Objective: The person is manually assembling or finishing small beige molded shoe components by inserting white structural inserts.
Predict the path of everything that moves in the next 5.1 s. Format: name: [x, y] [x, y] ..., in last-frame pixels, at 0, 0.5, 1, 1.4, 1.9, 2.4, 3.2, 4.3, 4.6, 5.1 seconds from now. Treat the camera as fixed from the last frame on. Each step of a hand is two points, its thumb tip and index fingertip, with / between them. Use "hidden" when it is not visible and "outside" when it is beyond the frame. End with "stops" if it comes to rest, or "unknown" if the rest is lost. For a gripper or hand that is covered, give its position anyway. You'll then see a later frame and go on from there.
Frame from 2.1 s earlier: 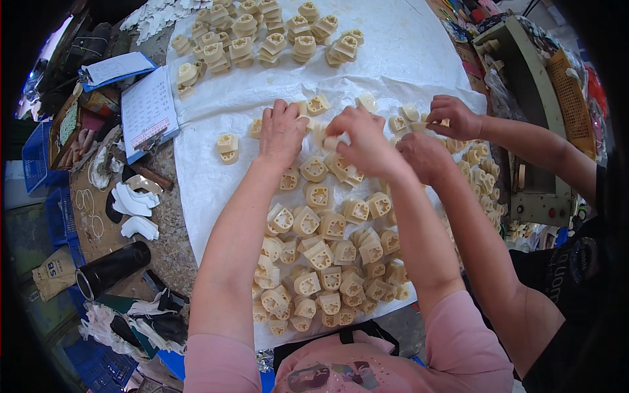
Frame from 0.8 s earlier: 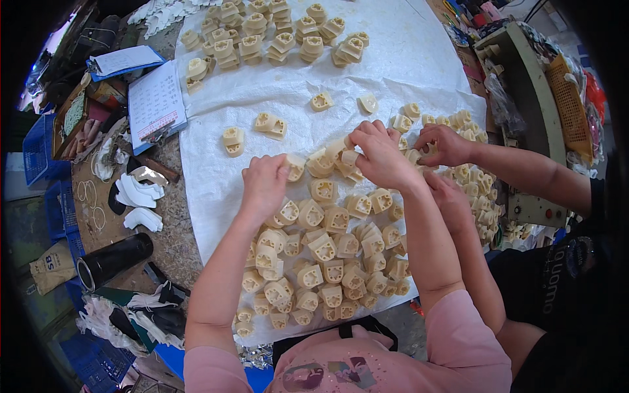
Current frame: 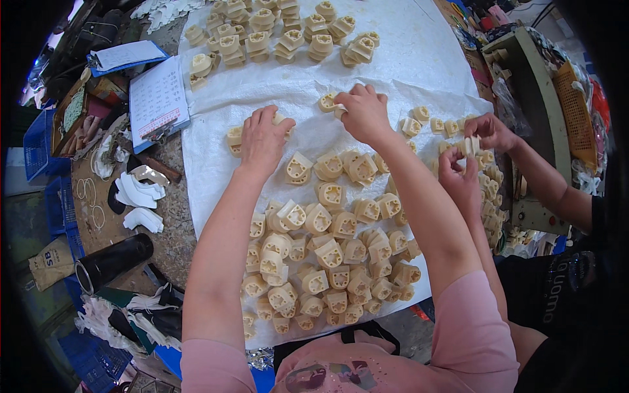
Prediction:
short stack of beige heels: [235, 140] [235, 140] [235, 140] [235, 140] [236, 136] [279, 203] [295, 221] hidden hidden hidden
short stack of beige heels: [280, 125] [285, 125] [341, 196] [334, 200] stops
beige molded heel block: [329, 101] [350, 65] hidden hidden hidden hidden hidden hidden hidden hidden
beige molded heel block: [378, 105] [378, 105] [378, 105] [378, 105] [378, 105] [378, 105] [417, 101] hidden hidden hidden
left hand: [278, 138]/[292, 123] [282, 127]/[288, 110] [334, 208]/[351, 187] [319, 196]/[331, 165] [239, 145]/[237, 123] [276, 212]/[286, 190] [292, 248]/[308, 221] [285, 282]/[287, 258] [268, 298]/[264, 276] [272, 307]/[270, 288]
right hand: [347, 115]/[339, 106] [354, 77]/[354, 71] [403, 218]/[398, 206] [397, 219]/[392, 205] [399, 219]/[400, 203] [389, 130]/[391, 119] [423, 116]/[419, 110] [405, 244]/[404, 233] [415, 215]/[413, 206] [403, 208]/[399, 202]

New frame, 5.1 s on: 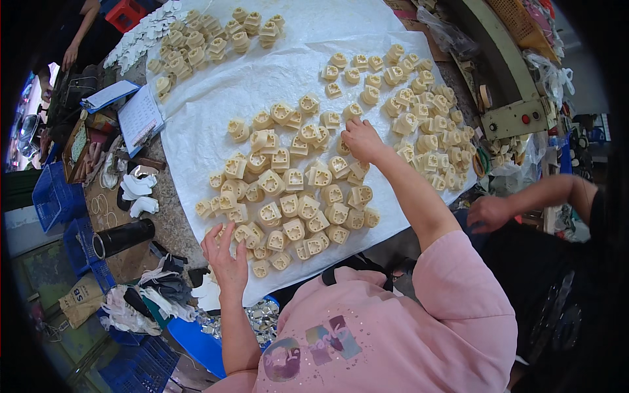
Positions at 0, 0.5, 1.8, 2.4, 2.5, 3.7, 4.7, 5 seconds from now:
left hand: [241, 245]/[232, 224] [252, 232]/[246, 212] [240, 260]/[231, 243] [244, 278]/[233, 264] [245, 277]/[234, 263] [314, 283]/[315, 269] [330, 249]/[343, 244] [312, 259]/[324, 255]
right hand: [353, 144]/[349, 140] [356, 179]/[353, 172] [344, 92]/[340, 91] [361, 136]/[347, 134] [363, 149]/[350, 149] [389, 253]/[386, 233] [356, 304]/[350, 303] [336, 300]/[331, 301]

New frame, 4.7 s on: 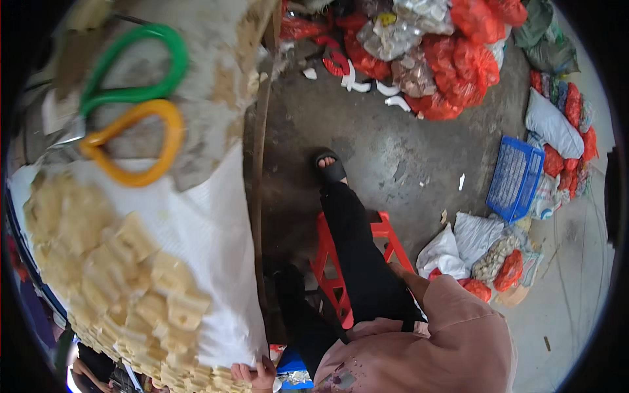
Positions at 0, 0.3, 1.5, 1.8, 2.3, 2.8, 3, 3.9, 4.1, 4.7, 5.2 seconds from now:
left hand: [258, 355]/[255, 356] [258, 367]/[258, 365] [277, 355]/[274, 360] [277, 368]/[271, 374] [275, 387]/[268, 389] [271, 385]/outside [268, 384]/[260, 389] outside [295, 389]/outside [278, 386]/[270, 384] [284, 387]/[265, 391]
right hand: [380, 271]/[377, 268] [362, 276]/[360, 275] [342, 202]/[336, 189] [273, 331]/[258, 328] [264, 360]/[254, 367] [268, 367]/[261, 377] [268, 370]/[261, 376] [267, 381]/[258, 381] [272, 385]/[259, 380] [273, 388]/outside [282, 390]/outside

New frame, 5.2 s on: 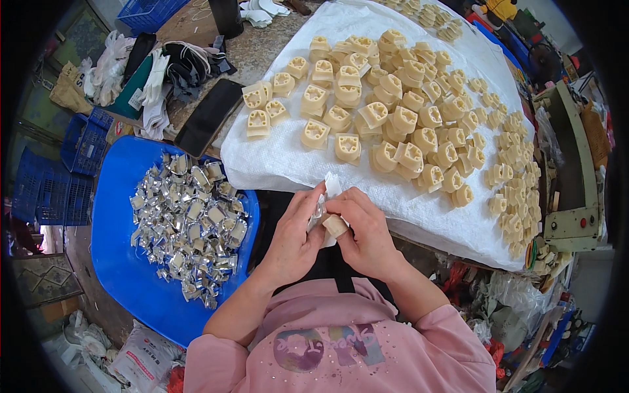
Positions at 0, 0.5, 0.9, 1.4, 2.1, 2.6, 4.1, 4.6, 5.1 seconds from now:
stack of white curved strips: [327, 204] [321, 212] [218, 147] [221, 146] [211, 144] stops
white and silver curved strip: hidden [342, 210] [412, 189] [355, 171] [268, 170] [227, 139] [301, 181] [296, 195] [304, 200]
beige molded heel block: [258, 123] [258, 123] [258, 123] [258, 123] [258, 123] [276, 136] [336, 205] [336, 209] [333, 202]
left hand: [320, 227]/[324, 184] [288, 196]/[296, 179] [184, 153]/[173, 133] [185, 142]/[179, 130] [248, 192]/[254, 179] [211, 155]/[228, 138] [284, 193]/[300, 173] [302, 207]/[320, 185] [304, 207]/[320, 182]
right hand: [334, 227]/[329, 212] [368, 221]/[363, 208] [438, 192]/[432, 183] [382, 180]/[372, 168] [310, 161]/[301, 139] [292, 141]/[283, 129] [349, 204]/[344, 183] [343, 210]/[350, 199] [342, 202]/[348, 191]

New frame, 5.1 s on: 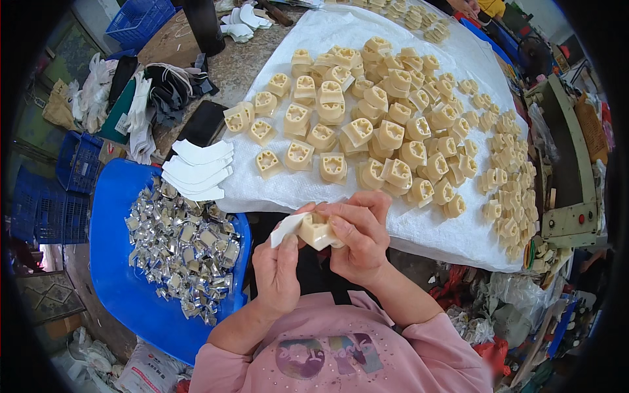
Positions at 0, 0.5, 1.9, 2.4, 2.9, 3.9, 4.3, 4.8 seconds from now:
white and silver curved strip: [288, 228] [292, 220] [316, 244] [323, 217] [342, 235] [327, 237] [325, 222] [336, 236]
beige molded heel block: [316, 231] [310, 218] [321, 246] [305, 234] [335, 238] [334, 238] [335, 234] [341, 242]
left hand: [289, 235]/[304, 207] [284, 223]/[291, 214] [321, 244]/[317, 241] [302, 243]/[300, 246] [322, 251]/[324, 251] [329, 243]/[323, 237] [328, 231]/[325, 223] [332, 237]/[324, 231]
right hand: [327, 226]/[331, 220] [329, 231]/[324, 222] [332, 247]/[323, 241] [338, 246]/[340, 218] [353, 242]/[335, 232] [328, 220]/[328, 200] [341, 223]/[341, 212] [348, 237]/[346, 223]

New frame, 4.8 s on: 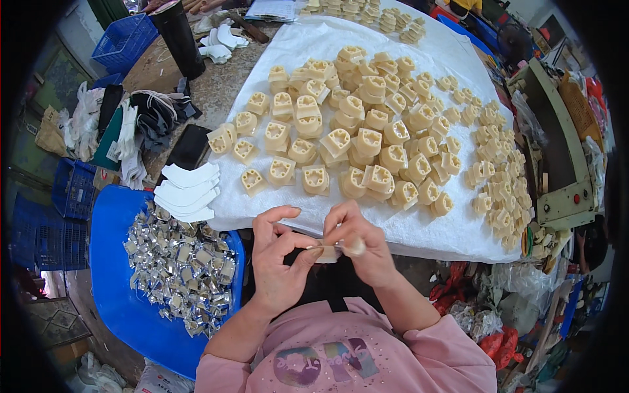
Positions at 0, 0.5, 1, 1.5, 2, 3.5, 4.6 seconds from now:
white and silver curved strip: [322, 246] [313, 242] [321, 259] [297, 223] [298, 235] [311, 241] hidden
beige molded heel block: [325, 252] [317, 244] [322, 252] [307, 236] [307, 228] [311, 241] hidden
left hand: [319, 247]/[311, 243] [302, 253]/[302, 203] [300, 249]/[301, 195] [295, 228]/[289, 198] [252, 228]/[286, 182] [324, 245]/[299, 230] [178, 265]/[159, 245]
right hand: [334, 246]/[330, 233] [322, 252]/[328, 208] [312, 230]/[300, 226] [317, 243]/[298, 219] [331, 222]/[306, 200] [324, 219]/[308, 218] [247, 193]/[228, 182]

